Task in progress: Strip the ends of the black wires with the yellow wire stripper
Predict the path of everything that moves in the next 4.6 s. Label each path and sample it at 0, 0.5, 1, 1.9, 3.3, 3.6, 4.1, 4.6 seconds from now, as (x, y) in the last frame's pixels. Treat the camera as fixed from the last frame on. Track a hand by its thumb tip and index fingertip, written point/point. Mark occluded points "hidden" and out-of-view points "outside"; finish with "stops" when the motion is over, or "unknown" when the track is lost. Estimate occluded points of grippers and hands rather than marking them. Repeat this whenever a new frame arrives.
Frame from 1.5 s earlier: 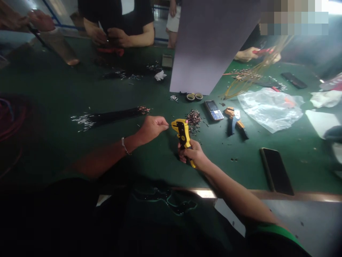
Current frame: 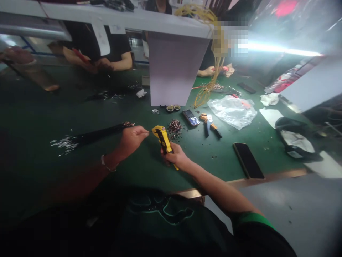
yellow and black wire stripper: (165, 142) (164, 139) (166, 138) (168, 137) (165, 140) (165, 142) (161, 147) (158, 153)
single thin black wire: (148, 133) (146, 129) (147, 129) (145, 133) (141, 120) (140, 118) (137, 115) (140, 119)
left hand: (149, 134)/(149, 136) (146, 129)/(147, 132) (148, 131)/(150, 132) (147, 134)/(144, 139) (141, 120)/(144, 118) (138, 119)/(141, 116) (141, 125)/(143, 124) (143, 127)/(144, 128)
right hand: (165, 157)/(163, 152) (163, 154)/(162, 148) (166, 152)/(165, 147) (166, 151)/(165, 145) (164, 155)/(164, 148) (163, 159)/(162, 153) (160, 165)/(158, 159) (159, 171)/(156, 166)

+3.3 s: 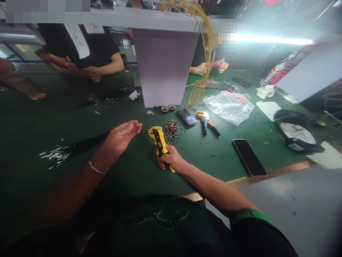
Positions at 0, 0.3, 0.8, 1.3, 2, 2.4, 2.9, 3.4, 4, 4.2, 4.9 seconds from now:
yellow and black wire stripper: (161, 143) (161, 146) (157, 152) (155, 159) (155, 157) (155, 159) (155, 153) (152, 157) (156, 151) (154, 154) (151, 155)
single thin black wire: (135, 125) (133, 123) (129, 120) (134, 124) (136, 127) (134, 124) (138, 126) (133, 123) (136, 126) (133, 124) (130, 118)
left hand: (135, 124)/(138, 122) (131, 124)/(134, 121) (135, 130)/(137, 128) (138, 131)/(138, 133) (140, 133)/(140, 134) (139, 135)/(140, 134) (139, 132)/(140, 133) (138, 130)/(138, 131) (137, 131)/(138, 132) (136, 130)/(136, 132) (135, 129)/(135, 130)
right hand: (162, 160)/(161, 153) (160, 165)/(159, 158) (158, 171)/(155, 165) (156, 178)/(154, 172) (156, 176)/(154, 169) (157, 175)/(153, 167) (158, 170)/(155, 164) (158, 171)/(154, 166) (158, 171)/(155, 163) (157, 173)/(153, 166) (156, 171)/(153, 165)

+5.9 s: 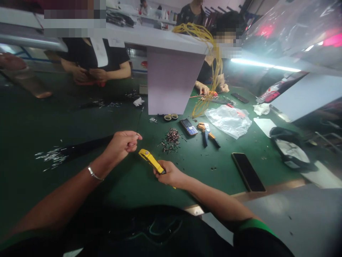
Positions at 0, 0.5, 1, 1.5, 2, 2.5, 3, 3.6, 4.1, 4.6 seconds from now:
yellow and black wire stripper: (155, 163) (155, 164) (155, 164) (155, 163) (156, 163) (159, 160) (158, 160) (162, 163) stops
single thin black wire: (139, 125) (139, 124) (138, 125) (138, 125) (137, 125) (134, 125) (133, 124) (121, 134) (121, 140) (119, 143)
left hand: (140, 137)/(141, 138) (141, 137)/(141, 139) (141, 138)/(142, 139) (140, 137)/(142, 138) (140, 137)/(141, 137) (139, 137)/(141, 135) (137, 136)/(140, 133) (129, 138)/(131, 136) (138, 149)/(140, 149) (138, 149)/(138, 151)

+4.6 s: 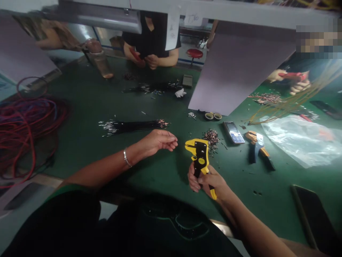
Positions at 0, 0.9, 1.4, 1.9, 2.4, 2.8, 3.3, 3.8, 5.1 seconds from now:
yellow and black wire stripper: (201, 161) (199, 160) (199, 160) (200, 160) (200, 160) (200, 160) (199, 161) (197, 159) (194, 160)
single thin black wire: (160, 129) (153, 125) (149, 125) (151, 125) (151, 125) (151, 126) (153, 124) (157, 128) (161, 131)
right hand: (198, 183)/(193, 174) (198, 183)/(191, 171) (198, 182)/(191, 171) (197, 181)/(192, 171) (196, 181)/(192, 172) (195, 180)/(193, 173) (193, 180)/(193, 173) stops

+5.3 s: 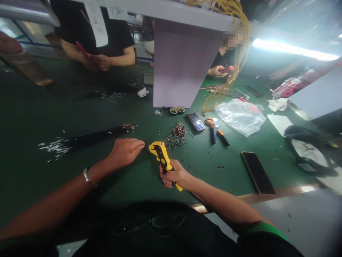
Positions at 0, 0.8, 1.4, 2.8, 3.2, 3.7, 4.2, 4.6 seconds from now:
yellow and black wire stripper: (164, 160) (165, 157) (166, 156) (175, 155) (175, 161) (165, 171) (162, 179) (159, 187)
single thin black wire: (127, 139) (143, 144) (148, 147) (143, 144) (140, 142) (133, 132) (138, 131) (146, 137)
left hand: (142, 145)/(144, 147) (144, 145)/(145, 147) (145, 148)/(146, 152) (139, 146)/(140, 151) (143, 141)/(150, 140) (136, 136)/(142, 135) (143, 147)/(143, 149) (147, 153)/(145, 155)
right hand: (165, 179)/(163, 172) (166, 178)/(165, 171) (166, 177)/(165, 171) (171, 178)/(170, 172) (170, 186)/(169, 178) (160, 195)/(160, 187) (165, 200)/(162, 195) (170, 197)/(168, 193)

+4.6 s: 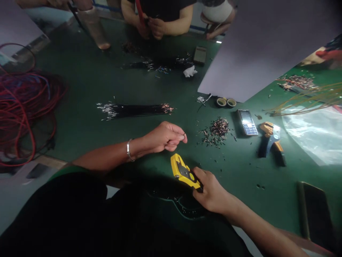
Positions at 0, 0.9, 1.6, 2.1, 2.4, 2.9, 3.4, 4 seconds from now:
yellow and black wire stripper: (187, 176) (202, 163) (300, 158) (210, 157) (214, 151) (215, 148) (211, 148) (205, 147)
single thin black wire: (192, 123) (184, 112) (185, 110) (173, 102) (167, 95) (160, 94) (169, 109) (176, 112)
left hand: (188, 140)/(185, 142) (185, 130)/(183, 133) (182, 125)/(181, 127) (177, 119)/(178, 120) (176, 112)/(179, 114) (174, 109)/(178, 111) (184, 123)/(187, 124) (190, 126)/(192, 128)
right hand: (197, 190)/(197, 186) (205, 192)/(197, 180) (255, 185)/(254, 173) (206, 178)/(199, 164) (209, 166)/(201, 154) (203, 160)/(200, 148) (197, 167)/(196, 147) (193, 166)/(193, 148)

